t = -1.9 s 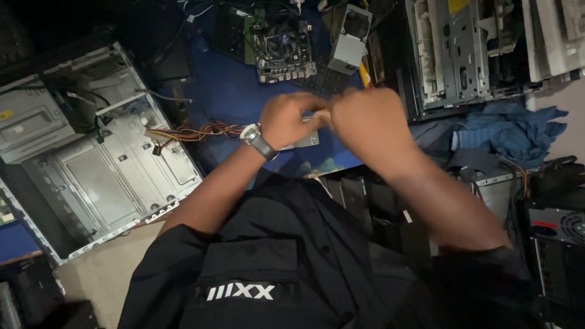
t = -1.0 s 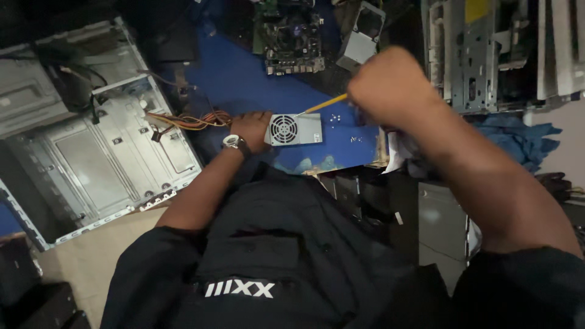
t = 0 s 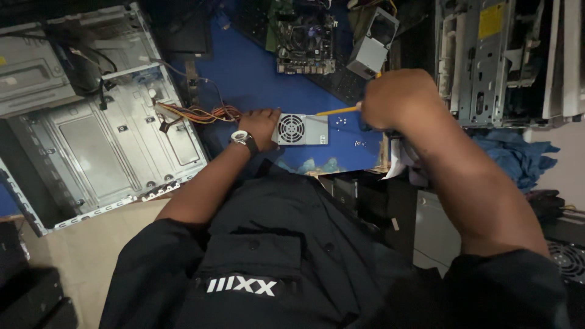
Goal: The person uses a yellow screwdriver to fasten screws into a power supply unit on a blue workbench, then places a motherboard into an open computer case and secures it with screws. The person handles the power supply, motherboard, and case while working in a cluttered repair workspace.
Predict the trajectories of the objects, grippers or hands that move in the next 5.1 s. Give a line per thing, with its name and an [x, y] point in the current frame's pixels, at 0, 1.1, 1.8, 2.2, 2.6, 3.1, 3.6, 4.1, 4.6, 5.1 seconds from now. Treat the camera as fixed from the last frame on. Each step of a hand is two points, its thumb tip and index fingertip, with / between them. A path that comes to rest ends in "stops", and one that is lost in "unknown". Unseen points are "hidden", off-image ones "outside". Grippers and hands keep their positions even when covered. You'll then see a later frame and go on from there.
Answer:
left hand: [276, 148]/[278, 109] [276, 148]/[276, 109] [274, 129]/[274, 108] [276, 126]/[273, 108] [278, 128]/[274, 110] [278, 128]/[276, 108] [278, 130]/[275, 109] [278, 148]/[276, 110] [279, 138]/[275, 110] [278, 148]/[273, 109]
right hand: [375, 114]/[382, 110] [377, 112]/[377, 106] [374, 108]/[373, 103] [359, 110]/[385, 110] [373, 119]/[367, 109] [369, 123]/[373, 111] [366, 118]/[391, 115] [355, 122]/[372, 115] [368, 109]/[369, 101] [352, 126]/[364, 115]

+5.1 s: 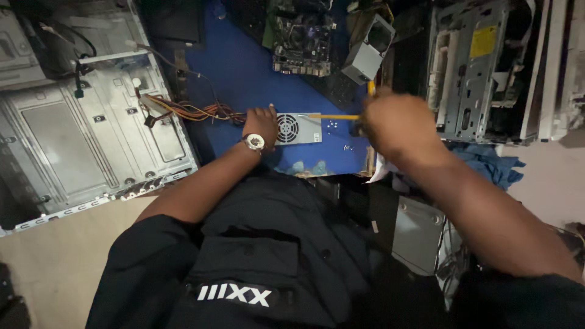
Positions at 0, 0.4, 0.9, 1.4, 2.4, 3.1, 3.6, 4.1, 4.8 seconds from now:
yellow screwdriver: [345, 117] [346, 114] [344, 115] [347, 115] [340, 112] [354, 128] [320, 161] [316, 151] [332, 140]
grey power supply with fan grille and wires: [292, 128] [295, 128] [293, 129] [293, 128] [290, 128] [283, 126] [286, 125] [288, 125] [295, 80]
left hand: [271, 147]/[270, 106] [271, 143]/[271, 106] [272, 145]/[272, 107] [272, 127]/[269, 106] [268, 141]/[266, 105] [260, 139]/[263, 105] [267, 144]/[265, 106] [273, 142]/[273, 108] [277, 109]/[269, 66]
right hand: [357, 132]/[369, 122] [368, 122]/[387, 121] [382, 119]/[378, 107] [370, 120]/[383, 115] [364, 117]/[377, 114] [379, 167]/[376, 171] [334, 184]/[335, 196] [328, 174]/[327, 187] [337, 163]/[333, 172]

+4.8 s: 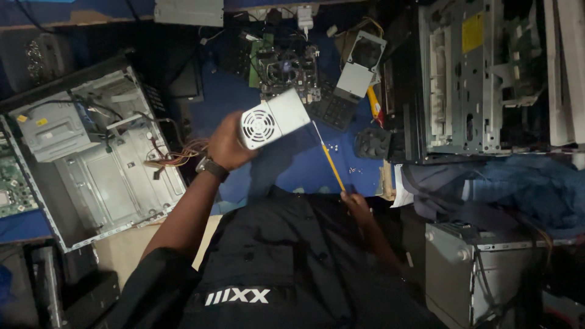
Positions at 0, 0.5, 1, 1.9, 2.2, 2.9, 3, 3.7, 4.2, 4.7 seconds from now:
yellow screwdriver: [333, 168] [315, 168] [314, 162] [312, 162] [312, 163] [311, 159] [312, 158] [335, 156] stops
grey power supply with fan grille and wires: [271, 120] [248, 101] [265, 76] [301, 50] [302, 51] [304, 59] stops
open computer case: [93, 154] [93, 154] [93, 154] [93, 154] [93, 154] [100, 151] [102, 148] [125, 150] [157, 142] [191, 138]
left hand: [258, 148]/[244, 112] [239, 129]/[219, 97] [240, 99]/[239, 65] [271, 77]/[279, 34] [272, 80]/[277, 29] [197, 185]/[184, 174] [169, 196]/[156, 189] [76, 240]/[54, 241] [145, 236]/[130, 240] [172, 222]/[165, 209]
right hand: [342, 191]/[341, 201] [330, 190]/[334, 203] [329, 186]/[337, 193] [334, 184]/[335, 190] [334, 185]/[337, 192] [327, 187]/[334, 177] [324, 186]/[333, 175] [231, 203]/[242, 194] [242, 170]/[244, 175] [281, 149]/[281, 155]

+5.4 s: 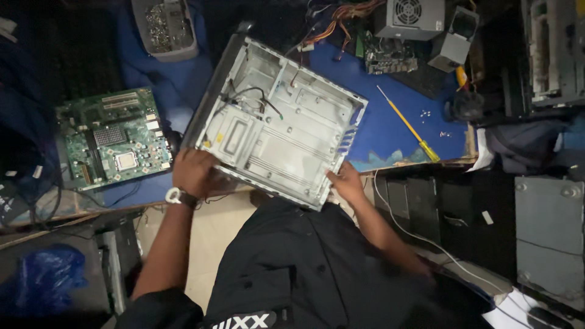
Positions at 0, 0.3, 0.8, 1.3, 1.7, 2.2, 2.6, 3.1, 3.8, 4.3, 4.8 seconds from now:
open computer case: [277, 121] [271, 125] [264, 131] [264, 143] [265, 140] [258, 139] [262, 137] [259, 134] [265, 133] [259, 156] [259, 156]
green motherboard: [115, 139] [115, 139] [115, 139] [115, 139] [115, 139] [115, 139] [115, 139] [81, 149] [55, 158] [147, 148] [240, 138]
left hand: [221, 174]/[216, 164] [234, 195]/[226, 184] [246, 208]/[237, 201] [252, 219]/[247, 211] [245, 219]/[240, 210] [234, 218]/[229, 210] [119, 175]/[118, 176] [106, 168]/[116, 174] [79, 189]/[87, 177] [176, 201]/[184, 190] [248, 194]/[258, 183]
right hand: [327, 170]/[329, 162] [336, 157]/[338, 147] [341, 144]/[346, 134] [339, 144]/[345, 133] [338, 151]/[345, 140] [331, 149]/[338, 138] [330, 153]/[332, 148] [325, 161]/[327, 161] [334, 165]/[337, 159] [286, 169]/[288, 146] [278, 169]/[286, 146]

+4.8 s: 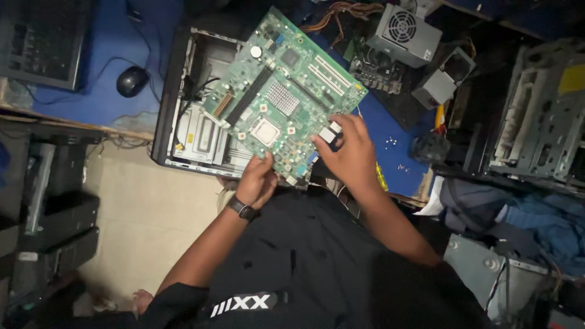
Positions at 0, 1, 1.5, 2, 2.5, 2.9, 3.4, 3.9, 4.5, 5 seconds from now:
green motherboard: [284, 97] [350, 148] [327, 145] [315, 143] [313, 141] [310, 144] [314, 141] [310, 144] stops
left hand: [269, 153]/[279, 146] [283, 124]/[279, 117] [269, 127]/[266, 116] [271, 135]/[267, 118] [294, 150]/[302, 132] [297, 153]/[301, 138] [296, 147]/[304, 135] [295, 150]/[304, 139] [301, 153]/[304, 140] [301, 154]/[305, 141]
right hand: [315, 139]/[332, 119] [364, 164]/[377, 145] [347, 159]/[357, 141] [339, 154]/[345, 136] [338, 154]/[344, 136] [337, 157]/[344, 148] [337, 159]/[344, 144] [363, 154]/[369, 141] [350, 173]/[354, 163] [339, 161]/[339, 147]

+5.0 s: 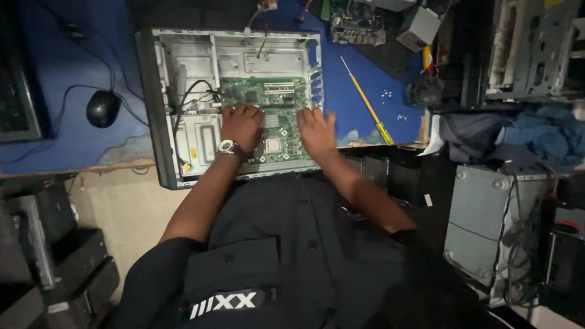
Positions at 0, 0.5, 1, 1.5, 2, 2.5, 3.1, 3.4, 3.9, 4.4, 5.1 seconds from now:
right hand: [304, 126]/[299, 112] [304, 126]/[300, 117] [305, 127]/[301, 113] [321, 127]/[323, 112] [337, 160]/[345, 150] [329, 149]/[335, 137] [303, 154]/[304, 150] [308, 150]/[309, 149] stops

